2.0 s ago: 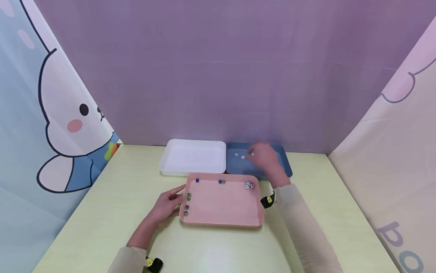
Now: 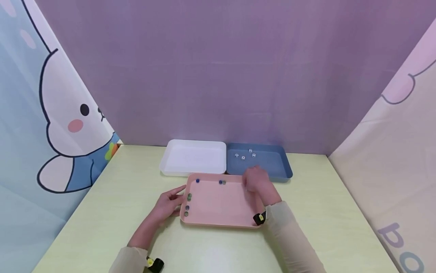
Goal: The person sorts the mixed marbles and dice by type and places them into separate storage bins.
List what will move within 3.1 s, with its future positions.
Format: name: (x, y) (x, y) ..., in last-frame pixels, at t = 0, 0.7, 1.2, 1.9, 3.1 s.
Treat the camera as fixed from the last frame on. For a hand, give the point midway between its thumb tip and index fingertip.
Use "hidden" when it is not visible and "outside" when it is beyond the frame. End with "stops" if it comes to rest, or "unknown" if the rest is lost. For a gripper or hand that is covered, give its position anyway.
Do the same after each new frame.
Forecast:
white die: hidden (240, 181) (237, 174) (249, 167) (261, 155)
right hand: (246, 187) (239, 182) (235, 175) (246, 169) (260, 155)

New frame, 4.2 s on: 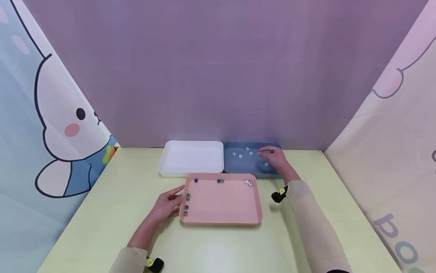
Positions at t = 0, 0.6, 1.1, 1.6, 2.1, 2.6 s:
right hand: (258, 152) (252, 166) (247, 177) (247, 181) (248, 180) (242, 181)

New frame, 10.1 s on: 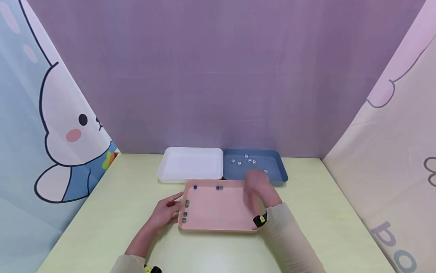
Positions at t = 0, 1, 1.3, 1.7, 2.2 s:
white die: hidden (241, 176) (242, 175) (249, 169) (257, 162)
right hand: (248, 187) (240, 178) (241, 177) (248, 171) (256, 164)

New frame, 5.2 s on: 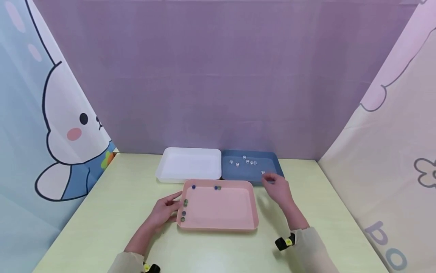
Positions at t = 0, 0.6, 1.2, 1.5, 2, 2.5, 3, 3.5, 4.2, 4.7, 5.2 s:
left hand: (181, 198) (180, 198) (180, 198) (181, 197) (181, 197) (181, 196) (198, 179) (215, 181) stops
right hand: (261, 178) (254, 198) stops

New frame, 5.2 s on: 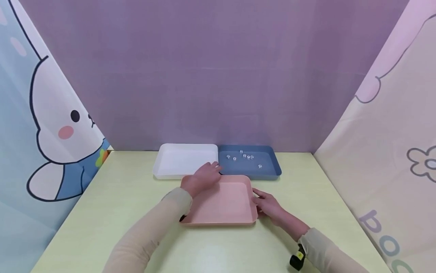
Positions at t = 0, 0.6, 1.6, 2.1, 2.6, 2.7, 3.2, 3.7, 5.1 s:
green glass marble: hidden (215, 176) (210, 157) (213, 159) (214, 161) (214, 161) hidden hidden hidden
left hand: (214, 178) (214, 179) (210, 158) (212, 159) (214, 162) (214, 162) (215, 164) (215, 163) (195, 179)

